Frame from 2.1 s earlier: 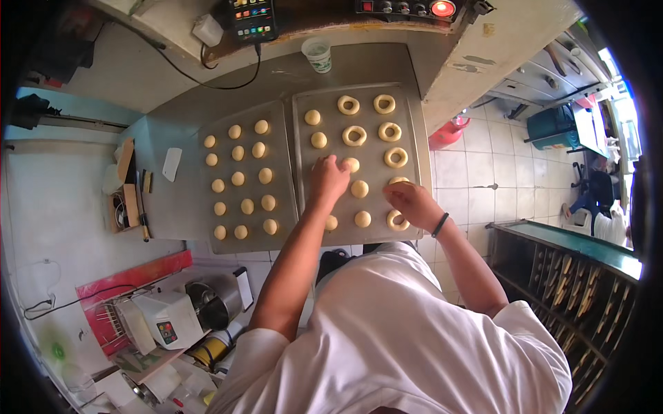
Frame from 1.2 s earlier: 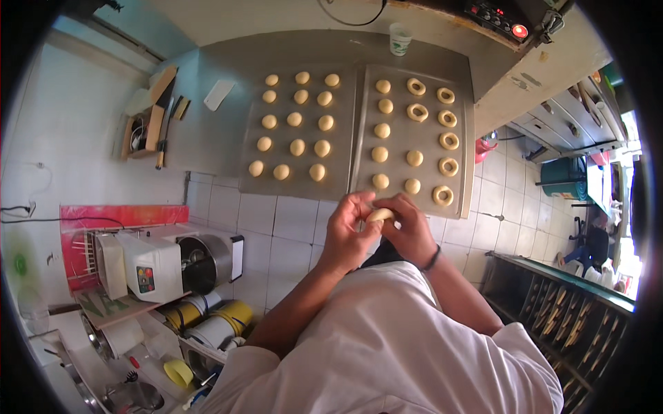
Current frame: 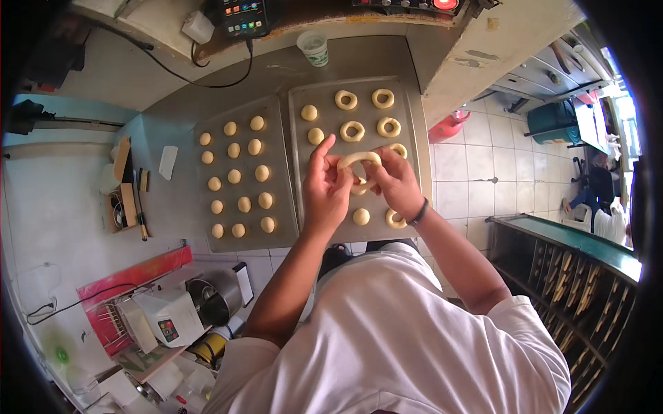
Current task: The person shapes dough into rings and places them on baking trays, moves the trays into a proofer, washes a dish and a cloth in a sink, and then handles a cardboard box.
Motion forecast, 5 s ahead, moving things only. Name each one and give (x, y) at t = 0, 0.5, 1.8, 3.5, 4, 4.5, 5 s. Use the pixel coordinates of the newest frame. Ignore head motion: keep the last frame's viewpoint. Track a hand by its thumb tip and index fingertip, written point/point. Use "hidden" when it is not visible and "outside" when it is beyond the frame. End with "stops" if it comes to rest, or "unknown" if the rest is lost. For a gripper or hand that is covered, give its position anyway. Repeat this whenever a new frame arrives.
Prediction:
dough piece: (358, 187) (363, 187) (339, 286) (357, 191) stops
dough piece: (360, 216) (360, 216) (360, 216) (323, 266) (332, 285) (363, 240) (357, 219)
left hand: (349, 168)/(334, 138) (363, 190)/(357, 186) (326, 287)/(330, 253) (319, 277)/(311, 258) (317, 299)/(318, 268) (352, 243)/(338, 208) (325, 224)/(316, 219)
right hand: (369, 164)/(364, 165) (387, 197)/(386, 188) (351, 271)/(346, 270) (331, 272)/(325, 260) (336, 284)/(333, 283) (369, 238)/(368, 231) (367, 231)/(362, 219)

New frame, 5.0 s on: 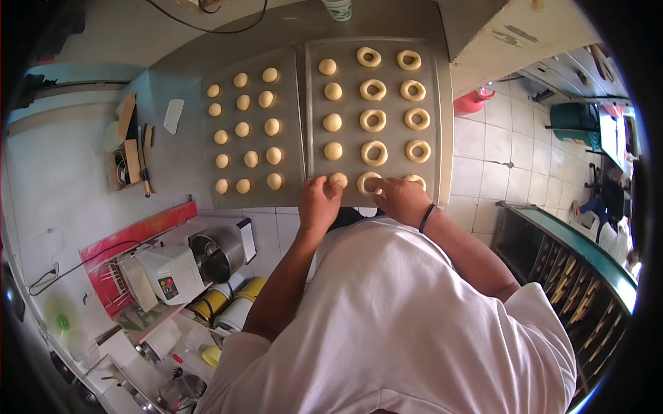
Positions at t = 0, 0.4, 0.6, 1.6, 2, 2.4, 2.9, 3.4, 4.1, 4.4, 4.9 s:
dough piece: (338, 181) (354, 187) (342, 206) (286, 252) (290, 257) (302, 256) (325, 203) (334, 186) stops
dough piece: (333, 151) (333, 151) (333, 151) (333, 151) (333, 151) (333, 151) (333, 151) (332, 151) (317, 220) (309, 248) (318, 191)
left hand: (336, 185)/(326, 179) (355, 188)/(350, 177) (346, 207)/(341, 189) (290, 243)/(286, 219) (278, 251)/(286, 223) (287, 245)/(294, 205) (318, 198)/(307, 166) (331, 152)/(322, 144) (322, 221)/(317, 196) (304, 247)/(313, 221) (315, 190)/(301, 155)
right hand: (379, 198)/(375, 184) (362, 195)/(359, 175) (351, 214)/(347, 194) (294, 256)/(294, 249) (307, 254)/(303, 252) (316, 245)/(312, 243) (335, 198)/(339, 192) (345, 193)/(344, 184) (332, 216)/(328, 205) (324, 240)/(321, 238) (334, 192)/(333, 190)

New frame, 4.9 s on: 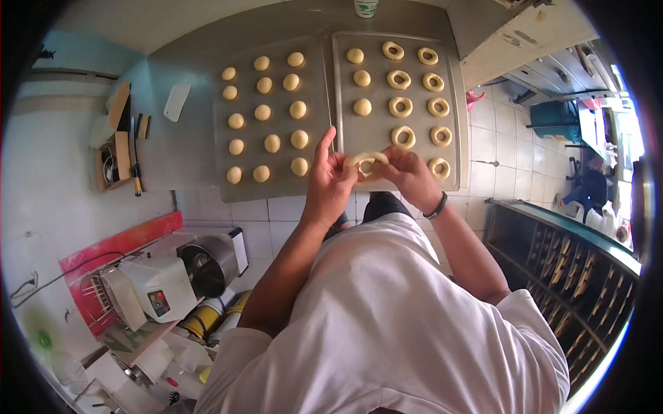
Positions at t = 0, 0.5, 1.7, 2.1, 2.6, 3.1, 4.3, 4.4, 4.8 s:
dough piece: (366, 165) (369, 134) stops
dough piece: (362, 107) (361, 112) (322, 218) (361, 201) (373, 109) (364, 103) stops
dough piece: (362, 78) (362, 78) (362, 78) (362, 78) (362, 78) (361, 83) (353, 202) (369, 193) (384, 150)
left hand: (358, 167)/(339, 132) (352, 115)/(342, 106) (319, 219)/(318, 194) (340, 198)/(348, 172) (364, 105)/(342, 73) (359, 82)/(349, 77) (343, 203)/(345, 177) (355, 189)/(356, 162) (383, 138)/(374, 111)
right hand: (377, 170)/(373, 169) (375, 161)/(371, 143) (336, 230)/(334, 221) (373, 188)/(366, 188) (384, 108)/(379, 106) (386, 136)/(385, 122) (362, 202)/(357, 197) (374, 188)/(369, 184) (387, 158)/(382, 164)

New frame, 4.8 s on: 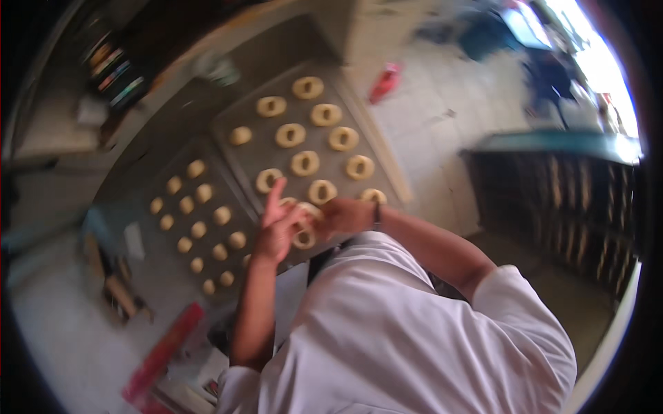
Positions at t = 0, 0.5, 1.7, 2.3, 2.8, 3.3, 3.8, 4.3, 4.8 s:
dough piece: (308, 216) (252, 153) stops
dough piece: (240, 136) (240, 136) (283, 291) (283, 194) (232, 126) stops
dough piece: (250, 260) (250, 260) (250, 260) hidden hidden (252, 261) (285, 315) (278, 330) (300, 319)
left hand: (298, 212)/(282, 181) (241, 156)/(230, 151) (278, 293)/(258, 279) (269, 198)/(253, 173) (224, 162)/(214, 155) (245, 261)/(239, 257) (288, 308)/(277, 301) (272, 321)/(253, 313) (285, 318)/(271, 290)
right hand: (314, 222)/(316, 225) (265, 157)/(269, 143) (294, 294)/(290, 284) (297, 194)/(298, 192) (275, 137)/(275, 126) (332, 199)/(324, 191) (295, 305)/(285, 297) (294, 320)/(289, 313) (314, 306)/(313, 304)

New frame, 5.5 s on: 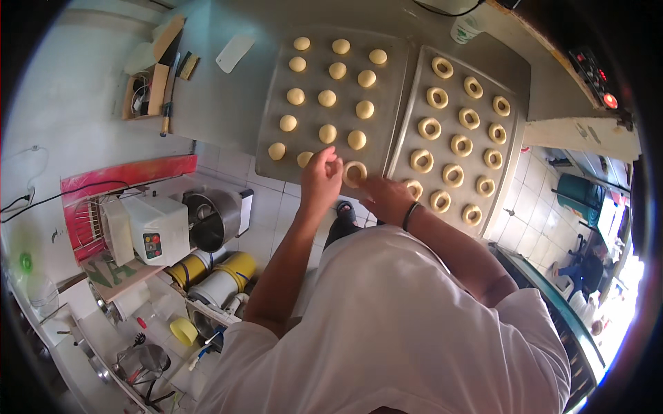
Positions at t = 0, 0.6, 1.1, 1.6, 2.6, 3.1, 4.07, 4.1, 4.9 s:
dough piece: (356, 140) (372, 187) (328, 242) (339, 251) (366, 145) stops
dough piece: (365, 109) (365, 109) (365, 109) (365, 109) (365, 109) (371, 183) (329, 239) (336, 238) (371, 111)
left hand: (341, 160)/(333, 147) (375, 187)/(369, 172) (330, 246)/(322, 222) (323, 247)/(328, 219) (354, 114)/(347, 106) (372, 186)/(368, 167) (314, 237)/(315, 200) (318, 237)/(320, 199) (352, 103)/(345, 88)
right hand: (364, 200)/(361, 180) (382, 193)/(377, 183) (336, 238)/(332, 225) (348, 245)/(344, 239) (367, 171)/(366, 150) (380, 192)/(375, 174) (350, 239)/(345, 235) (352, 234)/(347, 231) (386, 133)/(392, 117)

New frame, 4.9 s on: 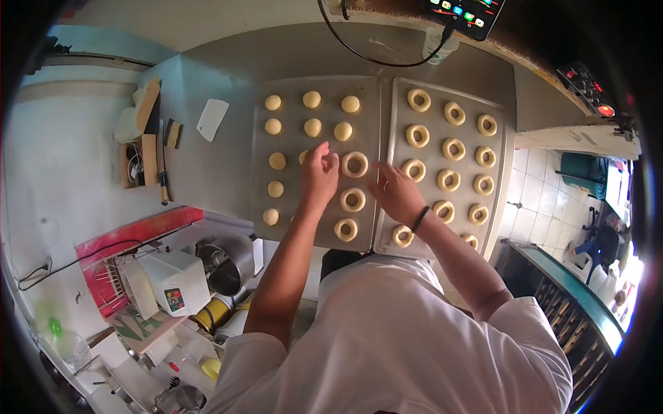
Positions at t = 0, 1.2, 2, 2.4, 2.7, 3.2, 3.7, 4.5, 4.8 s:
dough piece: (343, 131) (316, 277) (352, 194) (354, 132) stops
dough piece: (350, 103) (350, 103) (350, 103) (350, 103) (356, 104) (336, 259) (293, 276) (358, 117) (354, 99)
left hand: (337, 155)/(327, 140) (310, 269)/(309, 251) (349, 184)/(340, 152) (342, 125)/(332, 108) (356, 105)/(348, 101) (338, 258)/(333, 239) (291, 270)/(283, 245) (345, 119)/(318, 78) (314, 102)/(302, 87)
right hand: (373, 184)/(377, 164) (325, 283)/(324, 273) (370, 201)/(367, 202) (374, 143)/(380, 136) (392, 191)/(392, 179) (343, 265)/(338, 248) (309, 281)/(308, 273) (372, 118)/(366, 118) (379, 129)/(386, 117)

